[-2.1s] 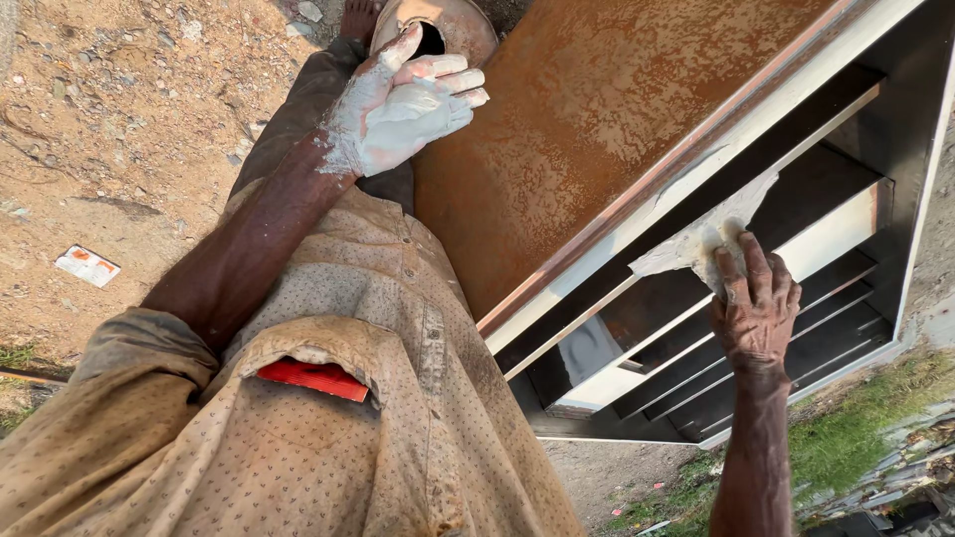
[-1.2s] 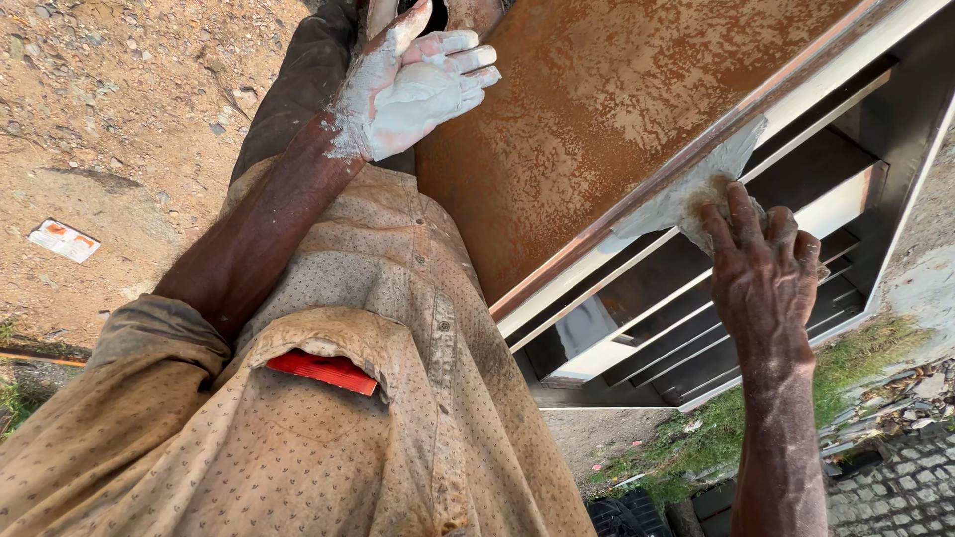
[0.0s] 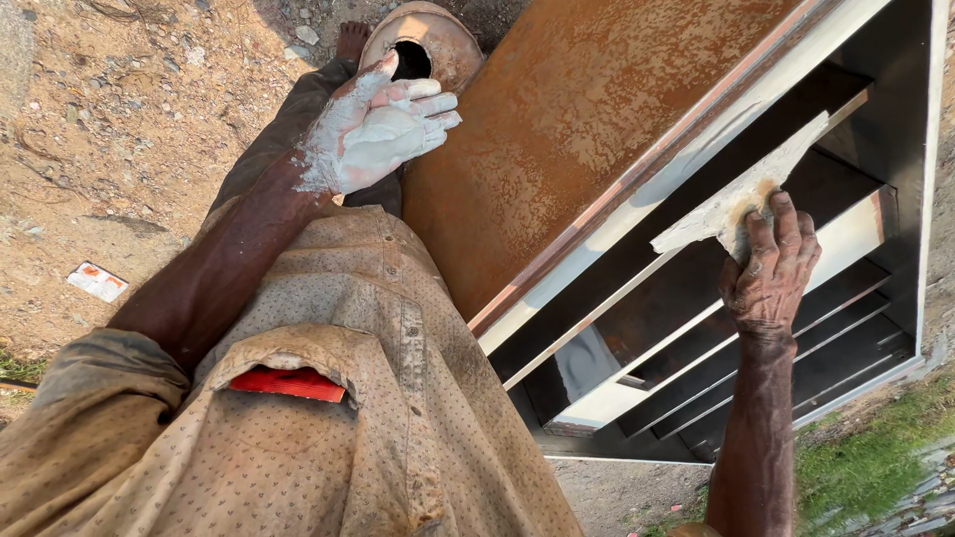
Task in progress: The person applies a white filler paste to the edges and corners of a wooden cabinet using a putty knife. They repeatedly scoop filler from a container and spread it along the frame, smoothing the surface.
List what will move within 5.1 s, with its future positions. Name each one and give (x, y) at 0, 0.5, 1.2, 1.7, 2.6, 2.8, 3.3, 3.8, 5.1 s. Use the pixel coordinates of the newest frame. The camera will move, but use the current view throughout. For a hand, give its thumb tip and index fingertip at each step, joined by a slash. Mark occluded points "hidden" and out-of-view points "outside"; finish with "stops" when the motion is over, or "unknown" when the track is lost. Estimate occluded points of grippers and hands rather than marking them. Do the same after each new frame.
wide T-shaped putty knife: (746, 203) (760, 198) (714, 176) (790, 190) (779, 141) (764, 123) (787, 118) (776, 120) (792, 214)
left hand: (384, 61)/(438, 92) (385, 56)/(446, 87) (365, 48)/(432, 79) (372, 51)/(440, 85) (390, 62)/(440, 93) (383, 62)/(435, 91) (387, 57)/(440, 105) (364, 39)/(430, 75) (432, 17)/(448, 70)
right hand: (744, 245)/(751, 214) (761, 261)/(761, 213) (752, 219)/(736, 193) (788, 264)/(802, 207) (784, 195)/(796, 161) (769, 174)/(775, 149) (819, 186)/(810, 135) (827, 171)/(802, 140) (723, 270)/(761, 232)

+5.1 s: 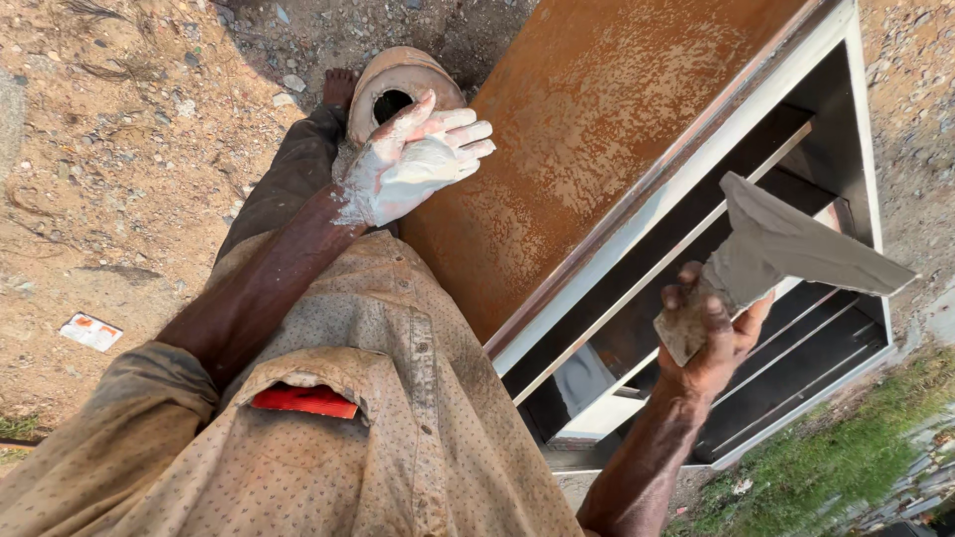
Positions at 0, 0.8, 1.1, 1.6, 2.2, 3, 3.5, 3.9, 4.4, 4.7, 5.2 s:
wide T-shaped putty knife: (768, 251) (504, 221) (522, 185) (660, 256) (758, 159) (767, 141) (762, 130) (774, 156) (817, 116) (809, 97) (825, 81)
left hand: (431, 90)/(444, 127) (491, 68)/(561, 97) outside/(601, 43) outside/(485, 26) (378, 103)/(394, 121) (387, 107)/(402, 128) (375, 103)/(376, 123) (375, 96)/(372, 128) (382, 99)/(387, 126) (380, 98)/(379, 127) (386, 103)/(409, 122)
right hand: (713, 304)/(742, 266) (470, 269)/(511, 221) (489, 251)/(535, 199) (602, 295)/(643, 250) (762, 215)/(773, 177) (792, 191)/(793, 159) (822, 169)/(792, 145) (825, 202)/(794, 172) (828, 177)/(842, 135) (812, 160)/(828, 120) (835, 151)/(846, 106)

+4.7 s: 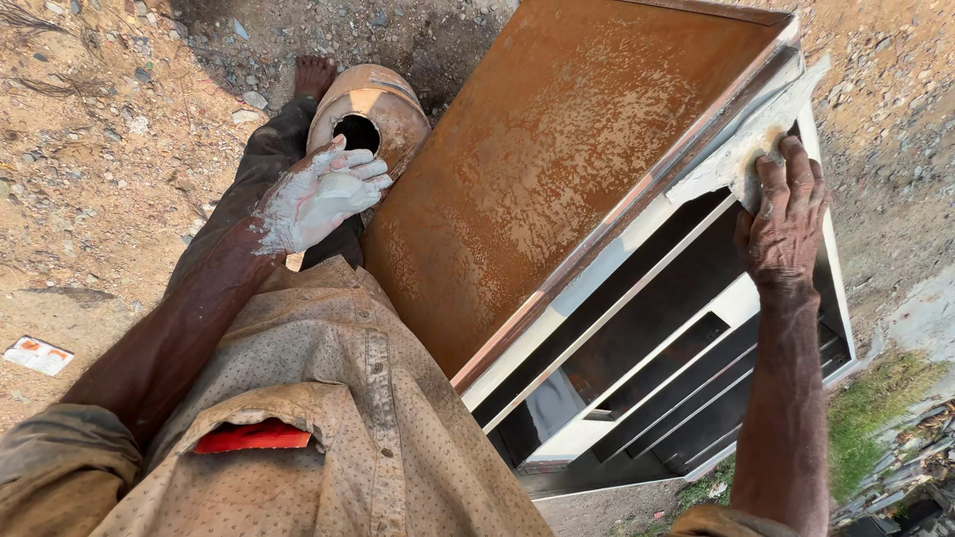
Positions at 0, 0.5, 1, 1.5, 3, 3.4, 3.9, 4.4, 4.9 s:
wide T-shaped putty knife: (754, 146) (767, 133) (789, 133) (761, 139) (918, 244) (616, 334) (490, 232) (448, 309) (311, 170)
left hand: (340, 137)/(340, 166) (347, 142)/(371, 160) (345, 137)/(360, 161) (330, 137)/(361, 157) (418, 126)/(438, 138) (516, 137)/(592, 188) outside/(529, 43) outside/(488, 115) (401, 53)/(449, 153)
right hand: (758, 204)/(770, 170) (778, 197)/(786, 158) (833, 192)/(825, 160) (812, 187)/(794, 161) (870, 303)/(923, 267) (562, 387)/(599, 324) (453, 289)/(498, 241) (420, 357)/(444, 308) (214, 211)/(306, 215)

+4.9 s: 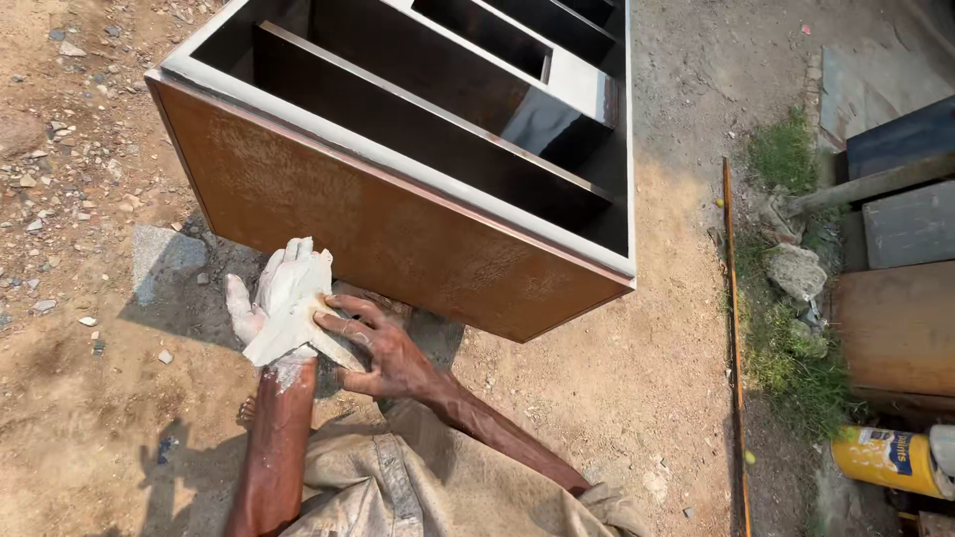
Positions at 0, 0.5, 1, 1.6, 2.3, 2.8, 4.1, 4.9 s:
wide T-shaped putty knife: (301, 319) (371, 282) (342, 270) (150, 125) (149, 73) (318, 158) (285, 221) (229, 106)
left hand: (220, 283)/(288, 244) outside/(37, 217) outside/(56, 64) outside outside outside/(245, 14) (172, 90)/(231, 115) (125, 27)/(221, 82)
right hand: (348, 372)/(331, 317) (359, 314)/(375, 276) (312, 291)/(355, 272) (80, 133)/(144, 125) (75, 70)/(147, 73) (267, 161)/(310, 167) (225, 243)/(270, 232) (238, 124)/(251, 117)

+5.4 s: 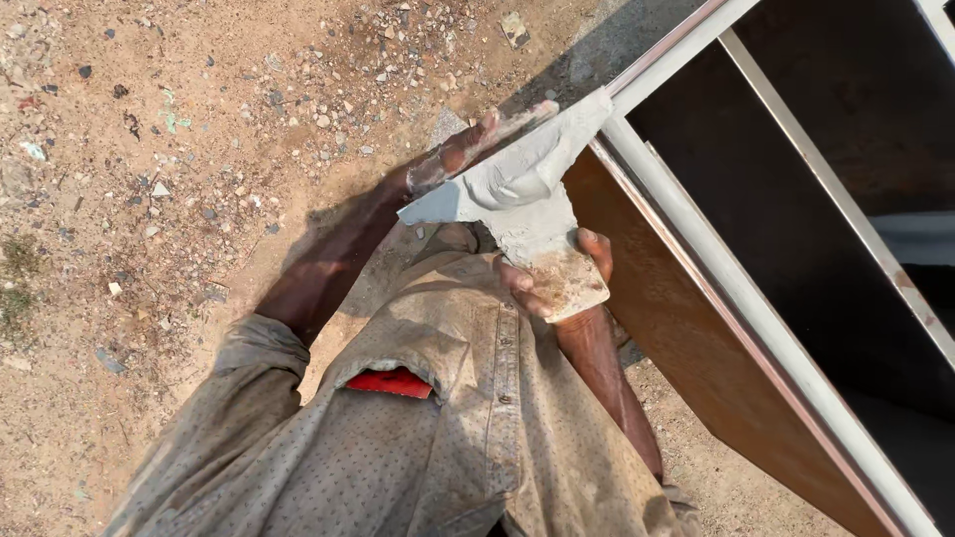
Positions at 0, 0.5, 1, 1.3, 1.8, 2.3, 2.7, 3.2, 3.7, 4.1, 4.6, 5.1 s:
wide T-shaped putty knife: (522, 201) (448, 168) (484, 164) (561, 145) (647, 140) (569, 116) (610, 133) (564, 132) (565, 132) (600, 133) (640, 111) (635, 91)
left hand: (467, 93)/(504, 99) (385, 101)/(460, 85) (480, 15)/(501, 50) (425, 32)/(473, 50) (421, 124)/(464, 133) (360, 113)/(413, 125) (373, 126)/(422, 131) (355, 137)/(406, 140) (346, 137)/(387, 129) (355, 126)/(402, 121) (365, 117)/(416, 121) (365, 110)/(416, 113)
right hand: (594, 238)/(518, 217) (456, 246)/(459, 178) (491, 217)/(494, 154) (566, 204)/(552, 163) (675, 201)/(652, 138) (602, 173)/(573, 116) (635, 190)/(609, 130) (616, 180)/(575, 126) (613, 172)/(576, 127) (640, 189)/(612, 133) (677, 170)/(648, 110) (691, 147)/(653, 89)

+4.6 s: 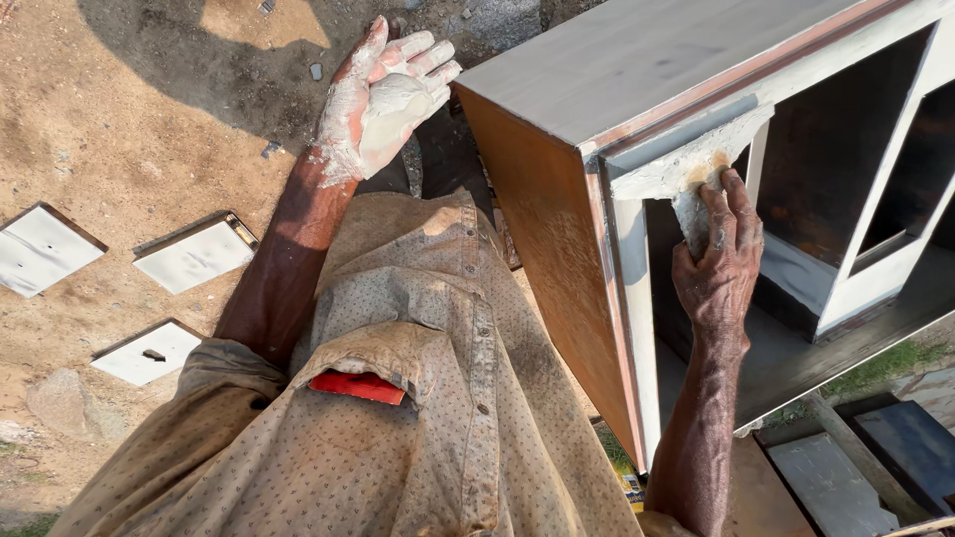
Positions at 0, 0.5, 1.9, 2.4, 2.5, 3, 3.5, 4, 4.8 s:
wide T-shaped putty knife: (695, 173) (710, 164) (701, 225) (670, 184) (664, 182) (673, 240) (755, 166) (782, 167) (755, 139)
left hand: (373, 32)/(433, 36) (376, 23)/(439, 28) (317, 17)/(388, 15) (326, 23)/(391, 27) (325, 30)/(385, 28) (328, 27)/(397, 28) (350, 14)/(381, 57) (382, 25)/(442, 37) (346, 27)/(411, 31)
right hand: (692, 249)/(706, 186) (723, 256)/(729, 183) (735, 293)/(722, 231) (702, 269)/(690, 196) (700, 266)/(685, 194) (708, 311)/(691, 251) (745, 243)/(765, 184) (765, 238)/(795, 180) (803, 206)/(777, 139)

